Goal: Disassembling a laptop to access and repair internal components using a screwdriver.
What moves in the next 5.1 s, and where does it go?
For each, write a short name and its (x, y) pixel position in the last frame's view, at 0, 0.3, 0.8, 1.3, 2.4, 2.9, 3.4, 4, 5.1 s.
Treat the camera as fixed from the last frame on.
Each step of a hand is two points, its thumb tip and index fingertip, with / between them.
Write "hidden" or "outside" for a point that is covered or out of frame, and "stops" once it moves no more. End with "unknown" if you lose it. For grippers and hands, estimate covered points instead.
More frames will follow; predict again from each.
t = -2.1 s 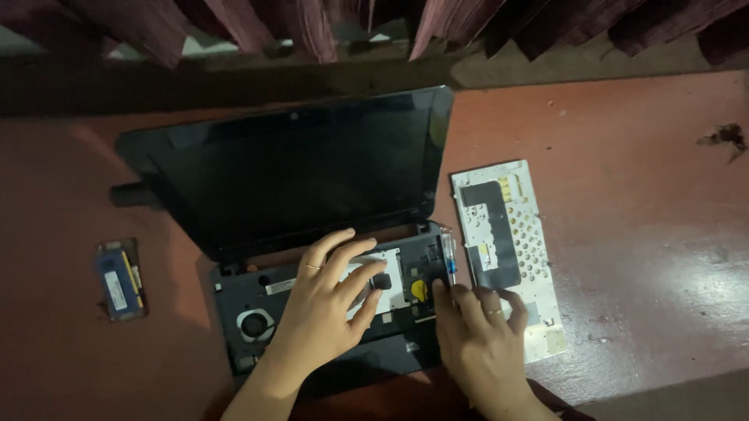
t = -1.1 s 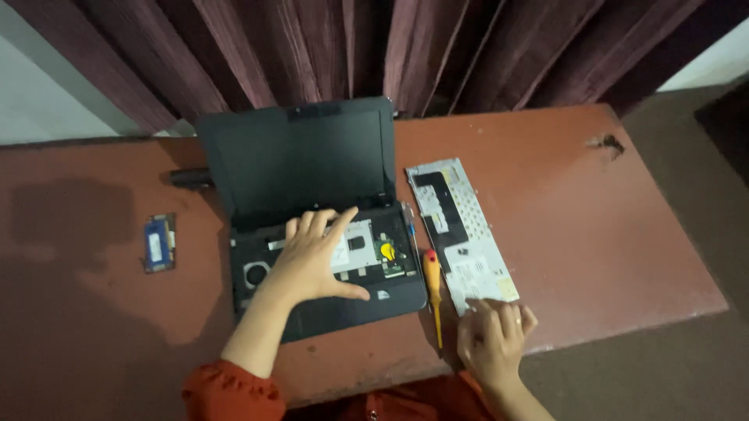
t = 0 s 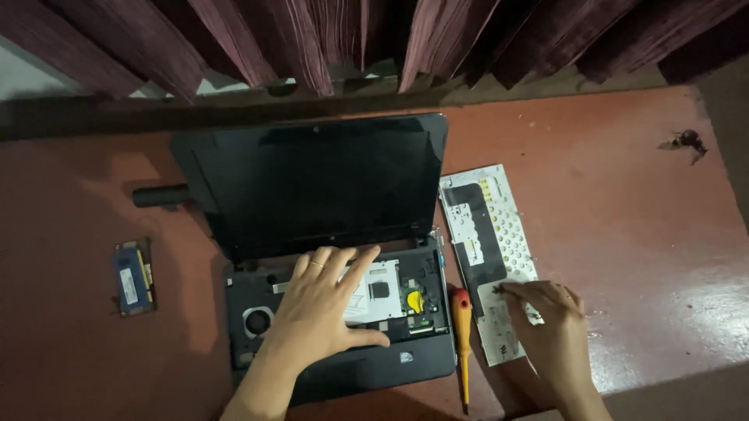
left hand: (392, 343)/(375, 247) (390, 339)/(377, 247) (389, 337)/(373, 250) (387, 341)/(373, 251) (381, 339)/(372, 252) (391, 342)/(374, 249) (392, 337)/(374, 247) (324, 366)/(311, 274) (323, 372)/(312, 277)
right hand: (511, 300)/(505, 286) (516, 305)/(516, 298) (409, 327)/(410, 327) (402, 328)/(401, 323) (410, 348)/(405, 323) (510, 304)/(504, 292) (515, 294)/(503, 287) (358, 338)/(354, 331) (350, 365)/(341, 332)

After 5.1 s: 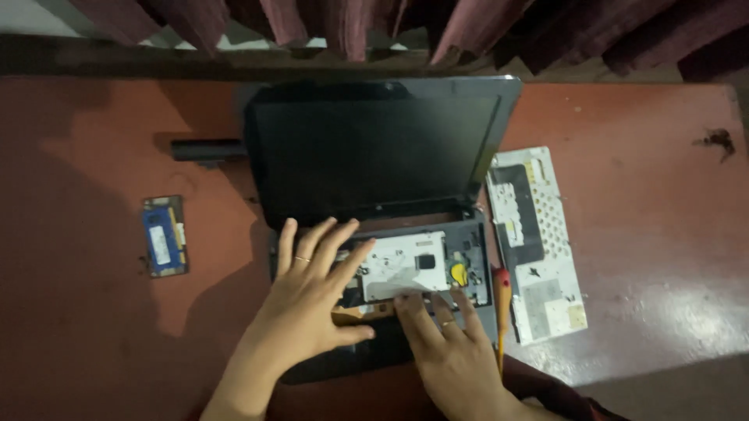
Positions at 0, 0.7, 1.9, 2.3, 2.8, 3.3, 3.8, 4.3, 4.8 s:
left hand: (373, 336)/(373, 241) (378, 333)/(385, 238) (302, 288)/(295, 244) (313, 297)/(307, 250) (306, 287)/(303, 245) (311, 266)/(305, 218) (306, 251)/(310, 221) (270, 244)/(295, 234) (231, 232)/(253, 216)
right hand: (407, 330)/(397, 298) (549, 282)/(546, 268) (370, 277)/(366, 271) (355, 264)/(344, 260) (345, 303)/(345, 257) (527, 276)/(526, 251) (547, 281)/(540, 274) (336, 280)/(336, 279) (291, 274)/(303, 284)

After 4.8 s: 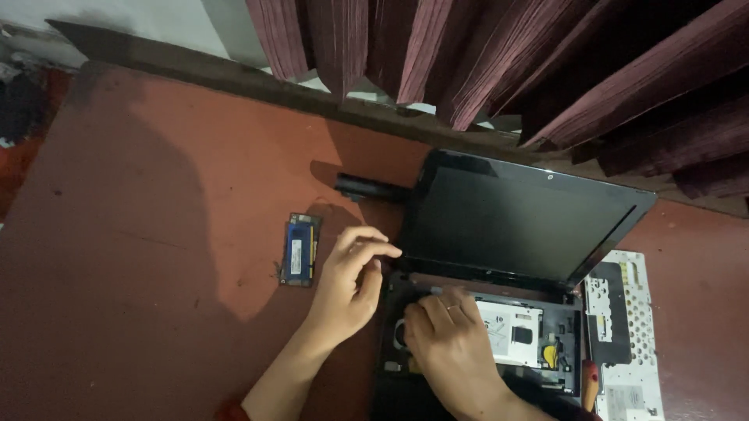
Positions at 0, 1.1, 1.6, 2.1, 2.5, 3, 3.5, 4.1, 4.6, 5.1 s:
left hand: (372, 262)/(397, 254) (392, 258)/(401, 255) (382, 252)/(391, 249) (380, 256)/(390, 252) (385, 259)/(396, 254) (381, 257)/(394, 254) (382, 259)/(395, 255) (384, 262)/(396, 256) (391, 261)/(400, 257) (389, 256)/(395, 254)
right hand: (410, 314)/(418, 325) (621, 368)/(620, 337) (625, 383)/(623, 372) (631, 369)/(623, 363) (468, 379)/(464, 370) (435, 352)/(426, 347) (429, 358)/(427, 347) (422, 352)/(426, 350) (415, 403)/(423, 345) (632, 375)/(631, 366)

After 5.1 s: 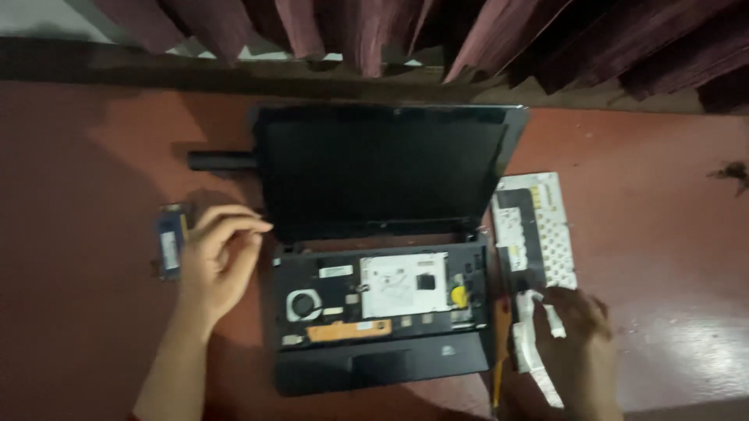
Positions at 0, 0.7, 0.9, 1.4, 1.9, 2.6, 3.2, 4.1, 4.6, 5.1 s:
yellow screwdriver with red cap: (501, 347) (501, 347) (501, 347) (501, 347) (501, 347) (501, 347) (501, 347) (499, 334) (582, 238) (535, 273)
left hand: (257, 232)/(269, 228) (248, 232)/(259, 224) (240, 235)/(253, 228) (233, 239)/(242, 231) (234, 239)/(243, 233) (236, 240)/(245, 233) (261, 240)/(255, 205) (276, 247)/(236, 198) (453, 275)/(466, 256) (441, 276)/(456, 264)
right hand: (542, 301)/(540, 293) (508, 290)/(509, 288) (394, 328)/(394, 327) (269, 335)/(267, 331) (269, 340)/(269, 338) (285, 364)/(269, 334) (285, 364)/(269, 334) (495, 323)/(502, 305) (596, 238)/(624, 198) (533, 290)/(555, 278)

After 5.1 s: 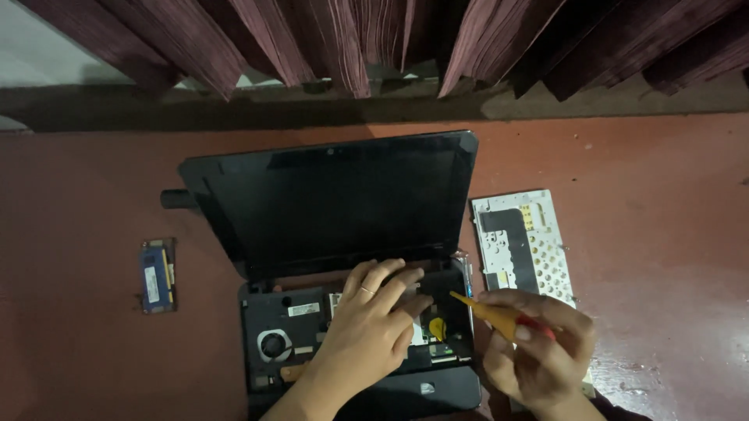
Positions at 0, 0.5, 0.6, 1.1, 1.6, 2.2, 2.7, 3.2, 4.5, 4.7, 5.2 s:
yellow screwdriver with red cap: (501, 317) (503, 307) (490, 320) (501, 321) (482, 328) (455, 326) (454, 346) (453, 349) (455, 337) (458, 337) (459, 343)
left hand: (411, 313)/(426, 299) (402, 312)/(420, 301) (401, 312)/(420, 300) (399, 311)/(417, 301) (397, 312)/(417, 300) (397, 324)/(420, 297) (430, 356)/(455, 310) (451, 333)/(467, 311) (457, 334)/(456, 325) (451, 331)/(471, 322) (457, 342)/(456, 330)
right hand: (499, 336)/(518, 325) (488, 317)/(516, 291) (466, 326)/(465, 307) (470, 313)/(464, 307) (497, 336)/(450, 315) (468, 359)/(458, 347) (456, 376)/(475, 337) (488, 403)/(443, 341) (432, 330)/(501, 351) (471, 378)/(454, 300) (429, 329)/(503, 363)

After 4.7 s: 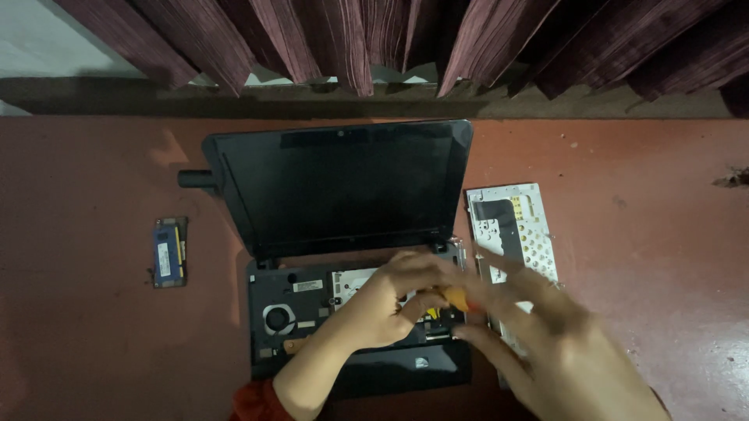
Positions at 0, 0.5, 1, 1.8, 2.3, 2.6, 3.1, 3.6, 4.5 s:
yellow screwdriver with red cap: (454, 298) (454, 303) hidden hidden (455, 301) (529, 321) (514, 324) (488, 356) (482, 311)
left hand: (447, 300)/(466, 292) (452, 306)/(452, 296) (439, 295)/(460, 281) (433, 304)/(452, 293) (440, 301)/(462, 263) (429, 299)/(448, 293) (424, 307)/(441, 300) (414, 299)/(442, 298) (475, 321)/(484, 308)
right hand: (465, 335)/(452, 261) (427, 292)/(494, 321) (487, 329)/(442, 289) (470, 325)/(423, 294) (444, 314)/(453, 284) (527, 324)/(515, 325) (506, 323)/(508, 353) (479, 356)/(479, 389) (478, 360)/(504, 263)

